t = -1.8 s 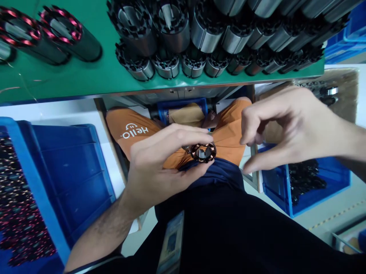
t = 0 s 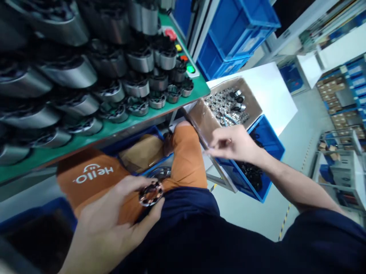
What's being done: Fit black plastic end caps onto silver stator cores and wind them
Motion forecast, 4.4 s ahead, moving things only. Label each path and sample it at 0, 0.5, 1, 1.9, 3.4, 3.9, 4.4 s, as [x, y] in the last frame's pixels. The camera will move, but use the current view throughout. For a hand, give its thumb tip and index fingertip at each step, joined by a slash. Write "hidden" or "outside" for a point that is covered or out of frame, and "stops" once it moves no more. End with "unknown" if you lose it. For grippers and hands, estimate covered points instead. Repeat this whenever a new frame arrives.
copper-wound stator: [151, 193] [134, 198] [115, 202] outside outside hidden outside
blue-handled wire cutters: hidden [226, 124] [237, 145] [114, 228] [141, 182] [143, 181] hidden
right hand: [204, 146]/[214, 147] [224, 114]/[226, 109] [209, 168]/[204, 157] [137, 222]/[54, 251] [141, 193]/[122, 166] [148, 189]/[132, 177] unknown

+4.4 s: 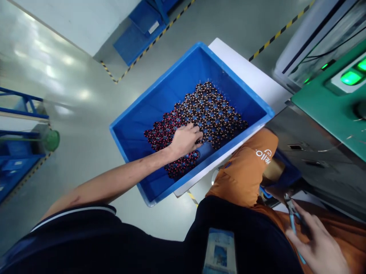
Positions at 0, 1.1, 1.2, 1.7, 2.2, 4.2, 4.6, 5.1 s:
blue-handled wire cutters: hidden [321, 260] outside outside outside [302, 218] [292, 207] [287, 205]
red-wound stator: hidden hidden hidden outside outside [190, 145] [202, 150] hidden

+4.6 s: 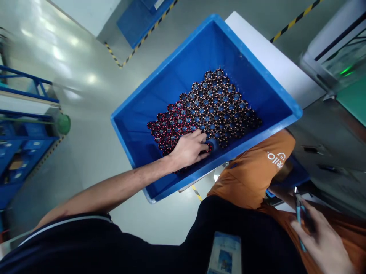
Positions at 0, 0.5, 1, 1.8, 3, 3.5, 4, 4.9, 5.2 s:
blue-handled wire cutters: [301, 215] [296, 213] [322, 253] outside outside outside [309, 231] [291, 208] [293, 217]
copper-wound stator: outside outside outside outside outside outside [191, 124] [209, 140] hidden
left hand: [206, 153]/[204, 152] [218, 142]/[214, 135] outside outside outside outside [250, 170]/[237, 149] [206, 144]/[209, 135] [365, 155]/outside
right hand: [291, 216]/[294, 200] [290, 215]/[290, 196] [316, 255]/[316, 228] outside outside outside [298, 233]/[304, 210] [285, 215]/[289, 193] [287, 227]/[290, 199]

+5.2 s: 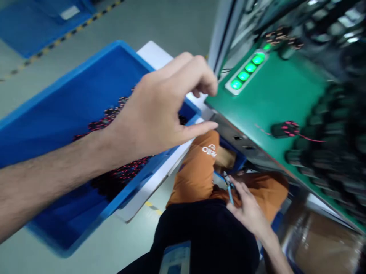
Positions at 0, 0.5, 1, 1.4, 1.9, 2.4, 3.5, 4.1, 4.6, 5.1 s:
blue-handled wire cutters: [231, 190] [251, 213] [266, 223] [268, 227] [267, 217] [267, 218] [249, 190] [239, 173] [234, 174] [242, 198]
red-wound stator: [286, 129] [290, 136] [274, 213] [273, 219] [278, 201] [286, 208] [154, 153] [143, 161] [149, 160] hidden
left hand: [213, 129]/[211, 100] [296, 149]/[290, 145] [283, 221]/[280, 219] [277, 227]/[280, 226] [286, 208]/[271, 201] [301, 217]/[283, 209] [194, 176]/[179, 161] [146, 167]/[147, 166] [146, 166]/[147, 167] [116, 217]/[117, 204]
right hand: [229, 200]/[228, 178] [255, 224]/[252, 199] [274, 233]/[284, 210] [271, 237]/[275, 211] [271, 224]/[277, 201] [273, 221]/[280, 203] [243, 198]/[257, 177] [228, 179]/[234, 158] [226, 180]/[230, 160] [235, 215]/[220, 188]

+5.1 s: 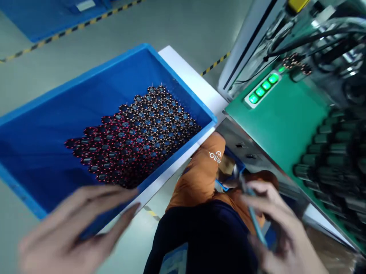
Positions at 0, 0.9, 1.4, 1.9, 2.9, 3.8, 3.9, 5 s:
blue-handled wire cutters: [250, 205] [261, 102] hidden hidden hidden hidden hidden hidden
right hand: [248, 221]/[237, 194] outside outside outside outside outside outside outside

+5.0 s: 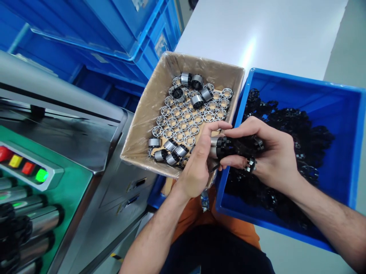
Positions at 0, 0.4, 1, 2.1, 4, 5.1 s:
handful of black plastic end caps: [243, 149] [247, 151] [246, 146] [262, 132] [253, 158] [251, 146]
silver stator core: hidden hidden hidden hidden [225, 155] [217, 142]
left hand: [210, 125]/[228, 131] [216, 130]/[231, 132] [210, 121]/[220, 133] [206, 143]/[202, 123] [229, 142]/[238, 133] [211, 124]/[226, 136]
right hand: [216, 166]/[223, 140] [221, 166]/[229, 140] [221, 159]/[224, 129] [237, 134]/[240, 121] [227, 154]/[233, 154] [223, 162]/[232, 133]

